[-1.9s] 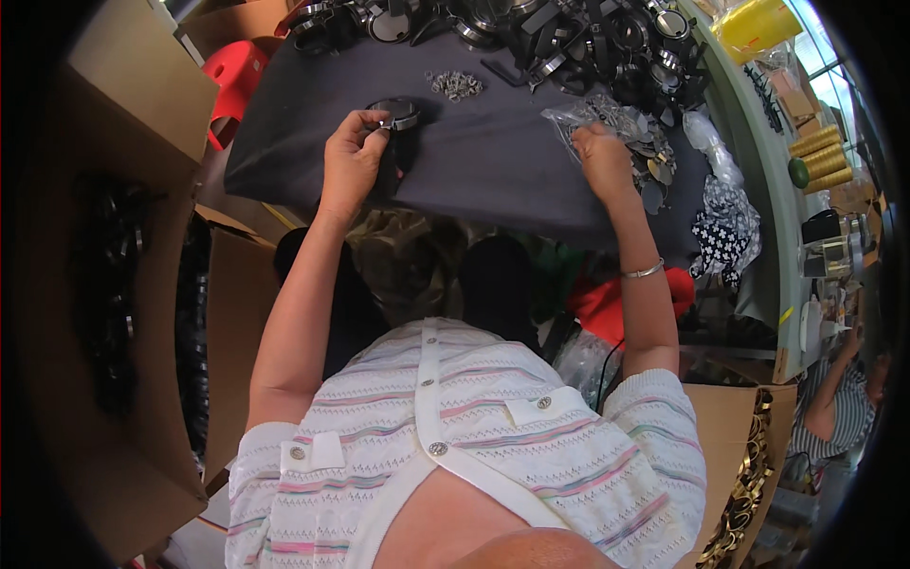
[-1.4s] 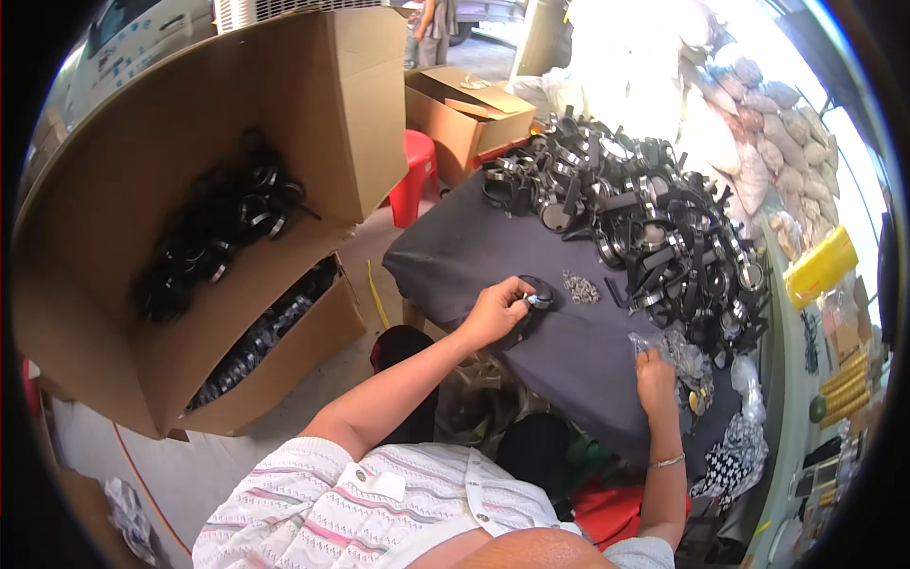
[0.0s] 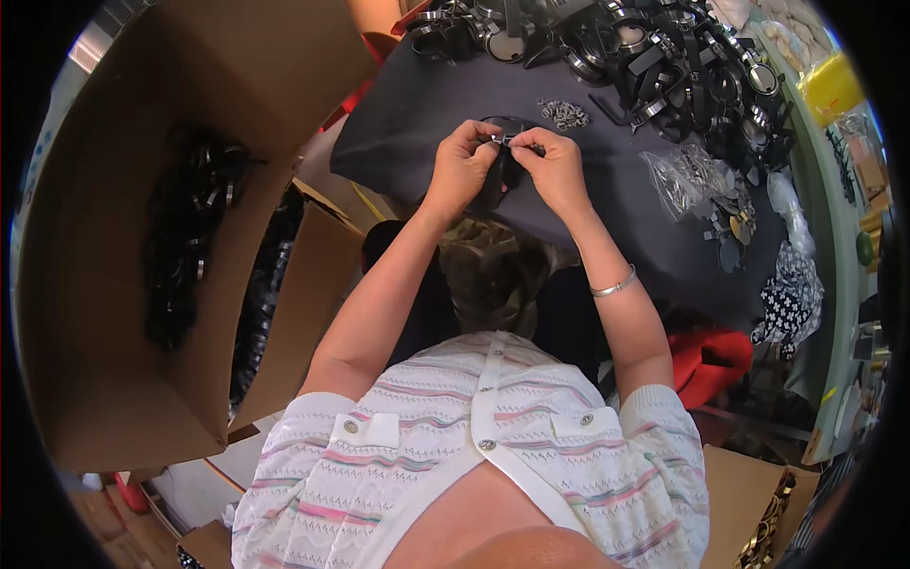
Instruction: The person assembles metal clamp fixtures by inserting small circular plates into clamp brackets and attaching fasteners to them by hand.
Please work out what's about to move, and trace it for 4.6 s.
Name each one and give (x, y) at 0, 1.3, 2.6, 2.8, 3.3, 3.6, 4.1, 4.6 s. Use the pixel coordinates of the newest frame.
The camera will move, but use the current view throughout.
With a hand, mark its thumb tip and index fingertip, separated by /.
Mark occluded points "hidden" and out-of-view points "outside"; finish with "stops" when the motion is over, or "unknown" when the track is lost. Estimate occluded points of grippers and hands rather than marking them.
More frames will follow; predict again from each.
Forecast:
metal ring clamp with black handle: (503, 142) (506, 144) (503, 146) (504, 148) (505, 158) (515, 151) outside hidden
left hand: (498, 143)/(500, 135) (506, 148)/(509, 142) (496, 143)/(489, 148) (493, 150)/(490, 158) (487, 164)/(479, 155) (488, 151)/(483, 150) outside (355, 132)/(343, 114)
right hand: (515, 151)/(514, 143) (508, 157)/(526, 123) (523, 155)/(522, 141) (518, 155)/(514, 140) (495, 153)/(497, 136) (552, 158)/(563, 156) (587, 185)/(601, 183) (618, 174)/(623, 166)

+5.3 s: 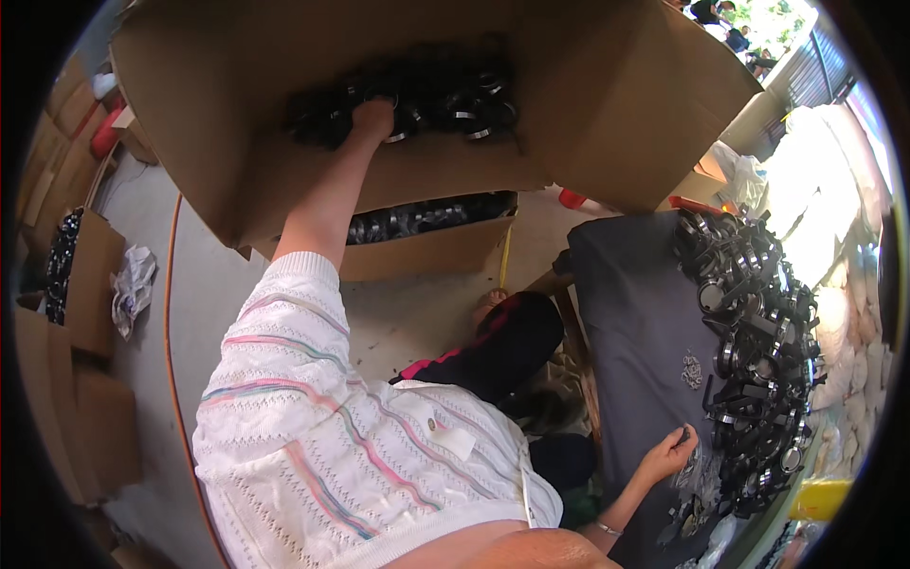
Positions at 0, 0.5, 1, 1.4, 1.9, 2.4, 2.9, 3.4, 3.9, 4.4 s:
metal ring clamp with black handle: hidden (511, 144) (653, 332) (661, 342) (656, 340) stops
small round metal plate: hidden hidden hidden hidden hidden (721, 453) (666, 353) stops
left hand: (384, 114)/(387, 109) (520, 137)/(503, 149) (638, 324)/(641, 298) (651, 355)/(665, 335) (645, 347)/(660, 322) (647, 359)/(661, 327) (644, 365)/(665, 327) (643, 363)/(664, 335) (643, 364)/(661, 346) (643, 363)/(661, 334)
right hand: (683, 429)/(688, 425) (664, 369)/(673, 358) (626, 365)/(635, 366) (647, 402)/(657, 399) (676, 508)/(675, 507) (714, 450)/(719, 449) (666, 356)/(673, 358) stops

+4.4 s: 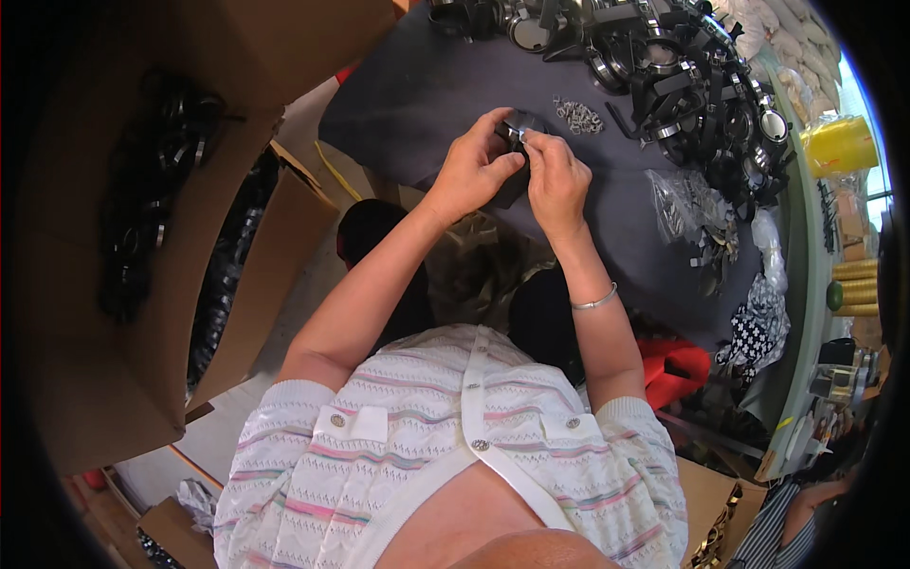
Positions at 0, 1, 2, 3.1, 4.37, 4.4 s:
left hand: (516, 160)/(507, 115) (516, 159)/(516, 121) (516, 155)/(517, 136) (506, 143)/(512, 134) (517, 128)/(522, 121) (517, 128)/(522, 120)
right hand: (529, 143)/(534, 138) (530, 140)/(535, 135) (524, 148)/(526, 142) (554, 86)/(551, 90) (595, 134)/(595, 136) (594, 137)/(595, 139)

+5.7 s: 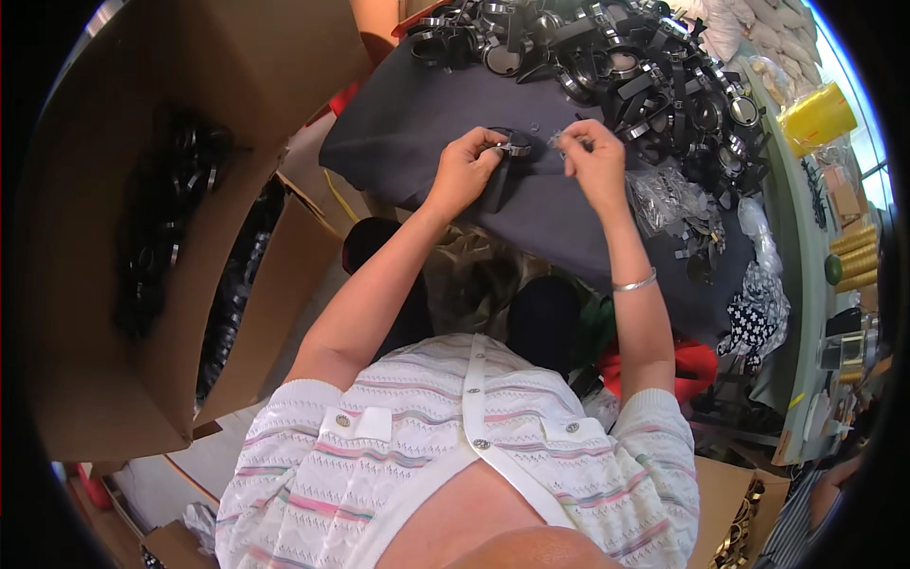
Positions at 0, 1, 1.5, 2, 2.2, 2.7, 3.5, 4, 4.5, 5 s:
right hand: (561, 136)/(563, 138) (516, 151)/(520, 149) (565, 174)/(568, 172) (645, 213)/(639, 209) (638, 211)/(638, 207) (643, 209)/(642, 206) (538, 168)/(538, 162) (515, 156)/(516, 150) (518, 156)/(517, 145) (514, 158)/(516, 159)

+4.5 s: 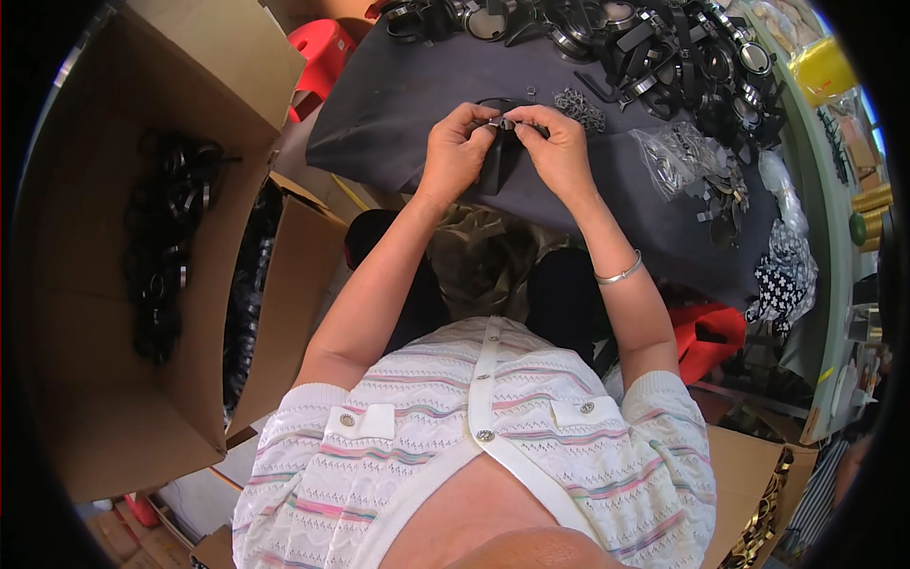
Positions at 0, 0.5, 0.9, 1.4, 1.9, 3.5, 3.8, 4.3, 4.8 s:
left hand: (490, 125)/(496, 120) (487, 130)/(493, 124) (490, 125)/(496, 119) (493, 133)/(498, 126) (491, 123)/(496, 113) (480, 120)/(471, 121) (485, 121)/(478, 125) (490, 148)/(480, 134) (486, 144)/(474, 127)
right hand: (515, 126)/(513, 115) (512, 129)/(514, 129) (515, 124)/(517, 123) (516, 136)/(519, 132) (505, 123)/(508, 111) (542, 126)/(538, 110) (504, 126)/(500, 112) (497, 128)/(496, 115) (497, 130)/(504, 122)

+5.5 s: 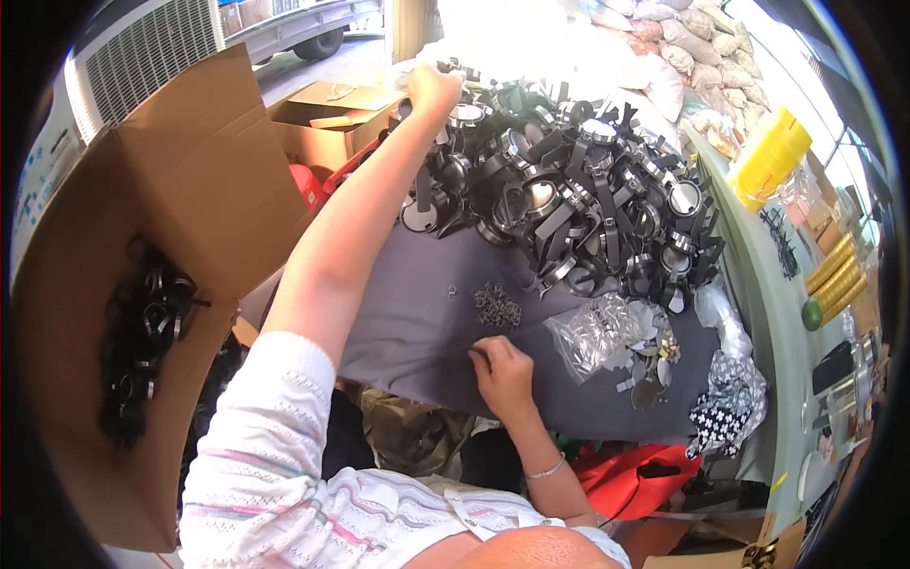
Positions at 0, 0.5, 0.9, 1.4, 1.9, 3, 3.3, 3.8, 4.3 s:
metal ring clamp with black handle: hidden hidden hidden hidden (296, 343) (415, 310) stops
left hand: (455, 75)/(448, 73) (466, 166)/(473, 150) (176, 355)/(172, 349) (135, 358)/(133, 362) (271, 321)/(289, 334) (412, 330)/(404, 294) stops
right hand: (473, 353)/(481, 349) (493, 338)/(495, 332) (507, 325)/(512, 319) (523, 320)/(519, 314) (357, 393)/(349, 376) (646, 373)/(645, 365) (631, 379)/(625, 370) (630, 383)/(628, 374) (621, 351)/(621, 347)

